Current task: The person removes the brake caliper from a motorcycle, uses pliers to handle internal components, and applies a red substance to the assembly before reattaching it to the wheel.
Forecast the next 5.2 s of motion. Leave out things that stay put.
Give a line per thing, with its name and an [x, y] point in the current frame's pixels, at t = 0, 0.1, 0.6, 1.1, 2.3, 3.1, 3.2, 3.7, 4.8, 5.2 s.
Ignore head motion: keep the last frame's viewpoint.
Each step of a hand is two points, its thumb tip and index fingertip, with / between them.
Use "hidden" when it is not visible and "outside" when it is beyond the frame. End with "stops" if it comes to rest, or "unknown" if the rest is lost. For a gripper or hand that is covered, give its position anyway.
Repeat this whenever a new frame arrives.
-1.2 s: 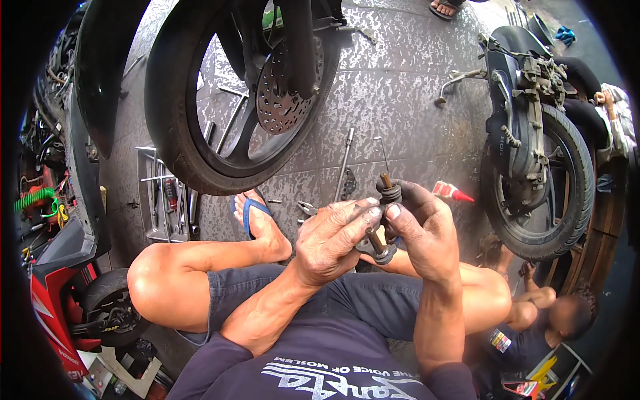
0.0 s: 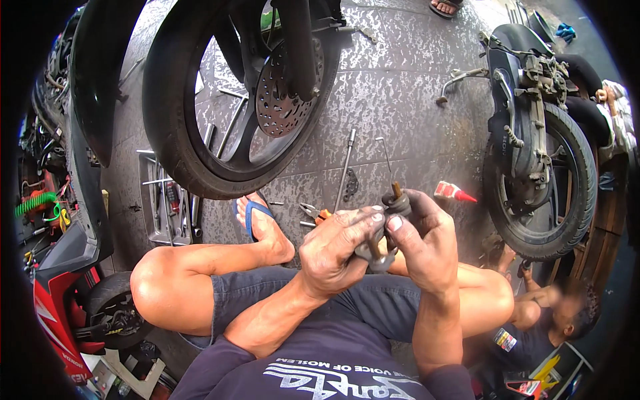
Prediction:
black caliper mounting bracket with slide pins: [385, 228] [382, 230] [354, 198] [350, 194] [325, 180] [364, 142] [367, 135] [379, 135] [338, 118] [346, 109]
black brake caliper on a hose: [331, 22] [331, 22] [331, 22] [331, 22] [345, 34] [346, 87] [350, 83] [350, 83] [323, 81] [336, 82]
left hand: [372, 235]/[378, 213] [372, 237]/[372, 214] [355, 205]/[360, 195] [352, 201]/[357, 191] [317, 185]/[327, 182] [360, 149]/[368, 145] [366, 144]/[377, 139] [380, 148]/[393, 143] [332, 133]/[354, 129] [335, 124]/[358, 121]
right hand: [388, 217]/[389, 199] [383, 222]/[386, 199] [387, 221]/[386, 194] [377, 210]/[377, 199] [342, 49]/[371, 30] [379, 77]/[369, 70] [382, 77]/[370, 69] [402, 78]/[376, 76] [372, 92]/[367, 73] [374, 96]/[373, 76]

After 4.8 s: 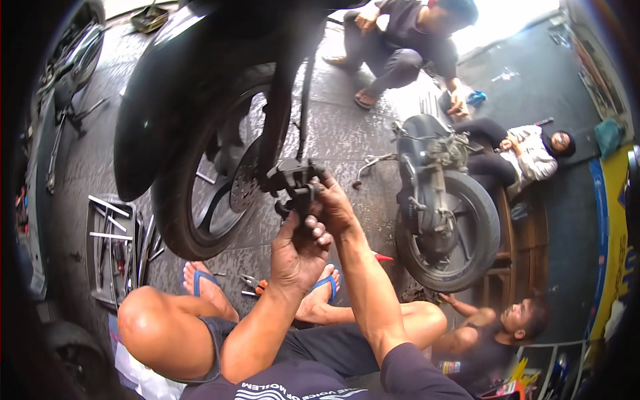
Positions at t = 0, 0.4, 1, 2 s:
black caliper mounting bracket with slide pins: [298, 203] [304, 197] [302, 197] [313, 202]
black brake caliper on a hose: [294, 176] [304, 178] [305, 179] [309, 180]
left hand: [293, 213]/[308, 211] [296, 207]/[311, 206] [292, 205]/[307, 203] [311, 202]/[328, 214]

